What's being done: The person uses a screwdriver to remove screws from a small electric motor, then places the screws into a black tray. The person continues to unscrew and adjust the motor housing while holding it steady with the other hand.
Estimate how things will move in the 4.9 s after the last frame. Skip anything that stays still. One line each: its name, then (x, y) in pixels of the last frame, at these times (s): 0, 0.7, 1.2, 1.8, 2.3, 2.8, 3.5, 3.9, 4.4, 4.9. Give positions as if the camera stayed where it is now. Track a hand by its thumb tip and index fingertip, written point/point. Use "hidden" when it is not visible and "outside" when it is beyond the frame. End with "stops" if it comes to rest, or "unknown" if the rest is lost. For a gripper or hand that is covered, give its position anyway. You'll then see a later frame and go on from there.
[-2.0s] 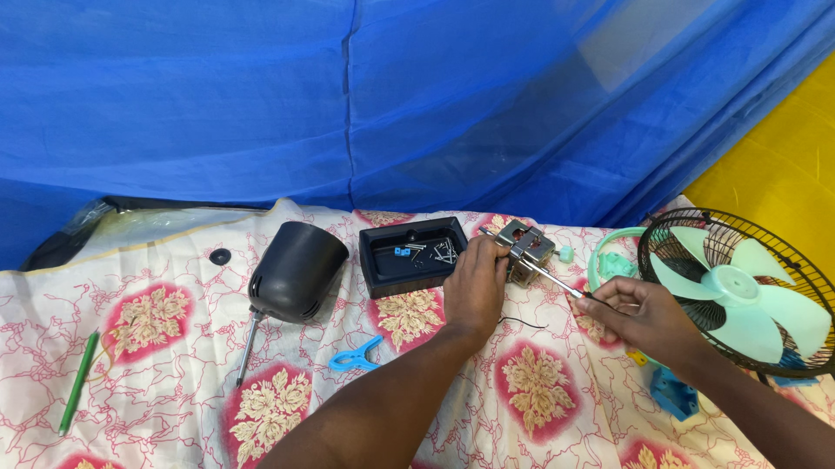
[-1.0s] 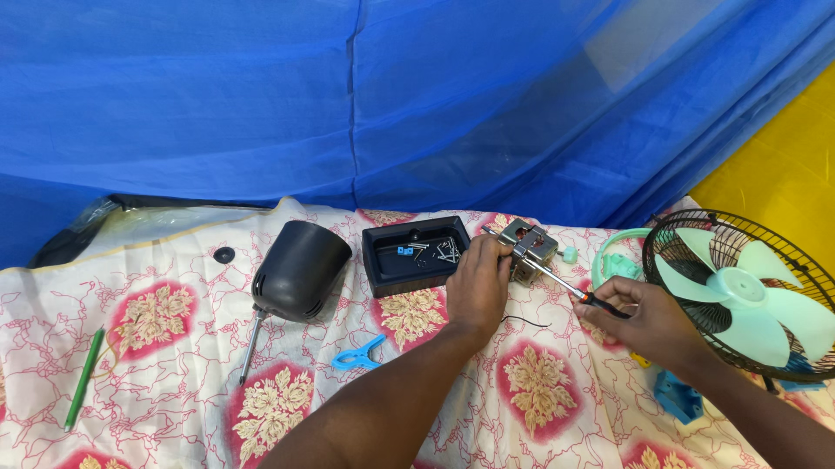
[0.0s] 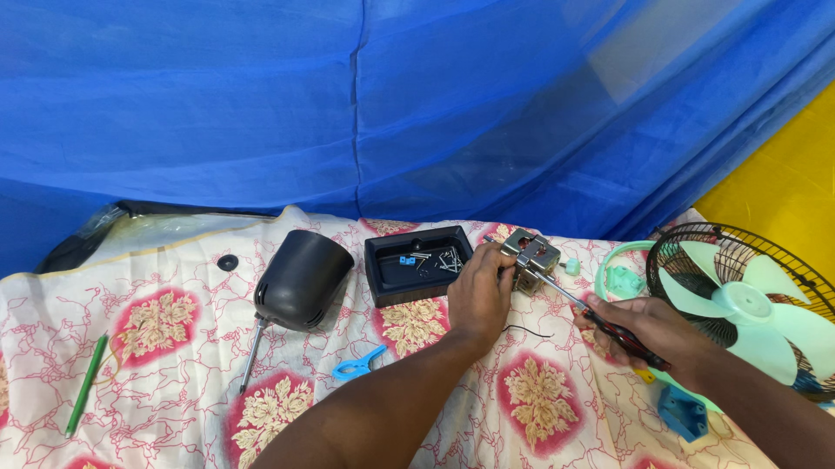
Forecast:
screwdriver with black and red handle: (591, 314) (584, 308) (586, 305) (587, 305) (588, 307) (590, 306) (591, 308) (593, 295) (593, 298) (585, 305)
right hand: (589, 298)/(581, 334) (581, 305)/(589, 333) (588, 309)/(581, 322) (586, 303)/(592, 331) (590, 297)/(590, 328) (591, 312)/(584, 324) (593, 304)/(587, 320) (592, 313)/(605, 303) (591, 317)/(592, 288) (591, 304)/(577, 311)

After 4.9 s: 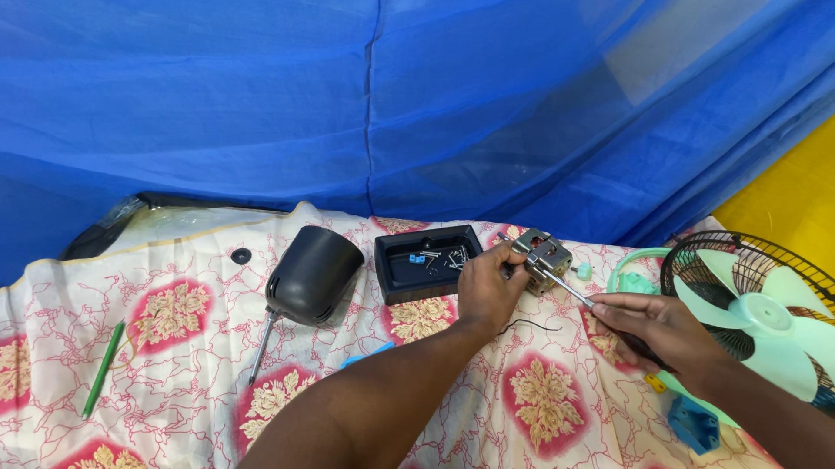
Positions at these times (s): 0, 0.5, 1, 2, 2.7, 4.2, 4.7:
screwdriver with black and red handle: (595, 307) (598, 316) (635, 319) (586, 283) (597, 300) (626, 293) (627, 291)
small metal electric motor with wires: (541, 259) (544, 259) (548, 258) (546, 282) (564, 290) (572, 280) (575, 276)
left hand: (525, 268)/(522, 256) (523, 268)/(522, 251) (549, 249)/(512, 210) (536, 314)/(522, 277) (547, 319)/(555, 257) (511, 287)/(518, 241) (511, 286)/(523, 278)
right hand: (601, 307)/(586, 314) (599, 302)/(590, 333) (640, 312)/(624, 327) (553, 318)/(566, 298) (564, 333)/(579, 309) (589, 302)/(601, 306) (592, 284)/(602, 303)

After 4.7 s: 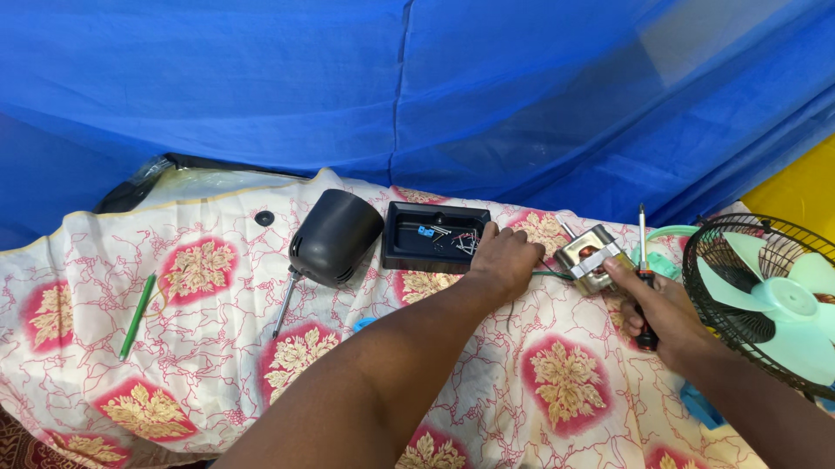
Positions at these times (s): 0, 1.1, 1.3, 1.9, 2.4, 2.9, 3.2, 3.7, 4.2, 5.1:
screwdriver with black and red handle: (645, 276) (655, 265) (643, 269) (635, 274) (633, 276) (660, 267) (662, 271) (657, 252) (652, 254) (653, 278)
small metal electric motor with wires: (592, 259) (598, 255) (592, 263) (587, 268) (587, 270) (583, 270) (583, 270) (583, 270) (588, 272) (580, 271)
left hand: (526, 266)/(538, 258) (552, 281)/(538, 262) (547, 291)/(540, 274) (582, 312)/(533, 279) (555, 281)/(529, 271) (478, 243)/(459, 234) (475, 240)/(456, 222) (599, 232)/(564, 235) (578, 232)/(563, 237) (472, 239)/(473, 221)
right hand: (610, 267)/(618, 287) (608, 271)/(622, 266) (600, 284)/(616, 257) (596, 298)/(609, 257) (605, 290)/(616, 259) (645, 258)/(628, 274) (647, 264)/(633, 277) (616, 259)/(618, 250) (620, 263)/(618, 259) (626, 292)/(623, 288)

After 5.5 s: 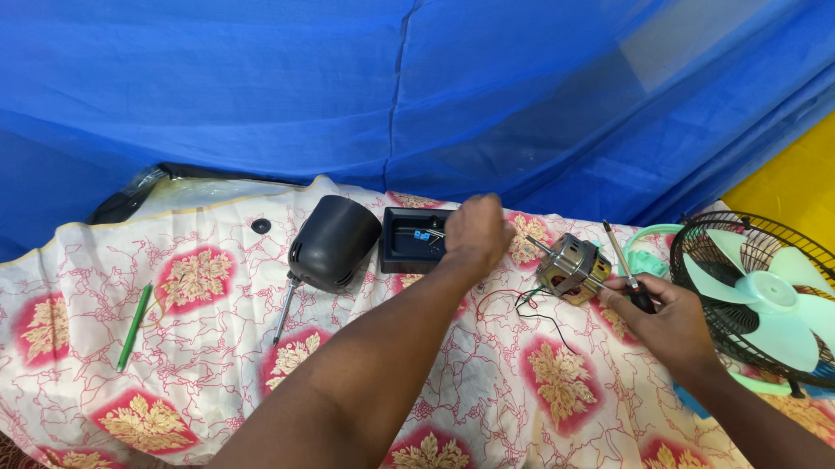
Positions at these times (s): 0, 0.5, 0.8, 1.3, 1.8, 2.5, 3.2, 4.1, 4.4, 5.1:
screwdriver with black and red handle: (633, 284) (624, 280) (619, 266) (616, 256) stops
left hand: (508, 230)/(496, 225) (567, 268)/(559, 261) (569, 265)/(560, 260) (566, 257)/(560, 252) (562, 257)/(557, 255) (565, 253)/(559, 256) (564, 254)/(558, 253) (565, 249)/(556, 257) (566, 253)/(550, 248) (564, 259)/(554, 255)
right hand: (607, 300)/(606, 289) (598, 295)/(597, 287) (597, 283)/(597, 273) (592, 267)/(597, 260) stops

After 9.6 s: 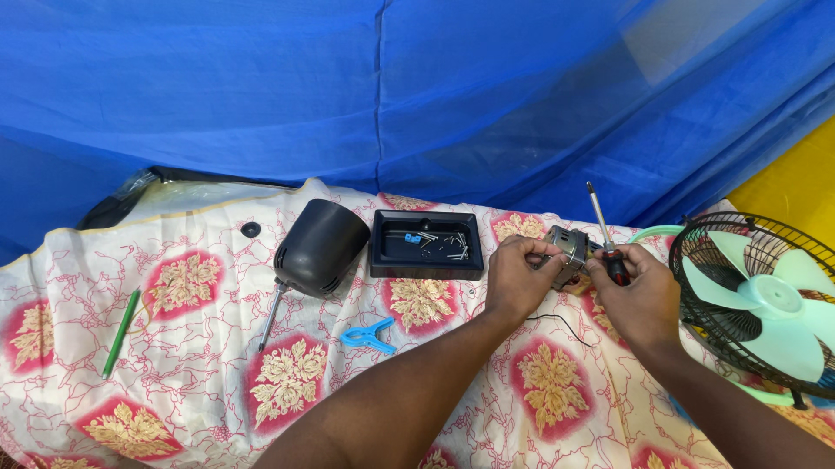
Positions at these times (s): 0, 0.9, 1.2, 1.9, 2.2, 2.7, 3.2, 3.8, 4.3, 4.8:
left hand: (564, 259)/(555, 252) (560, 253)/(550, 249) (560, 254)/(541, 235) (567, 254)/(548, 238) (569, 249)/(552, 239) stops

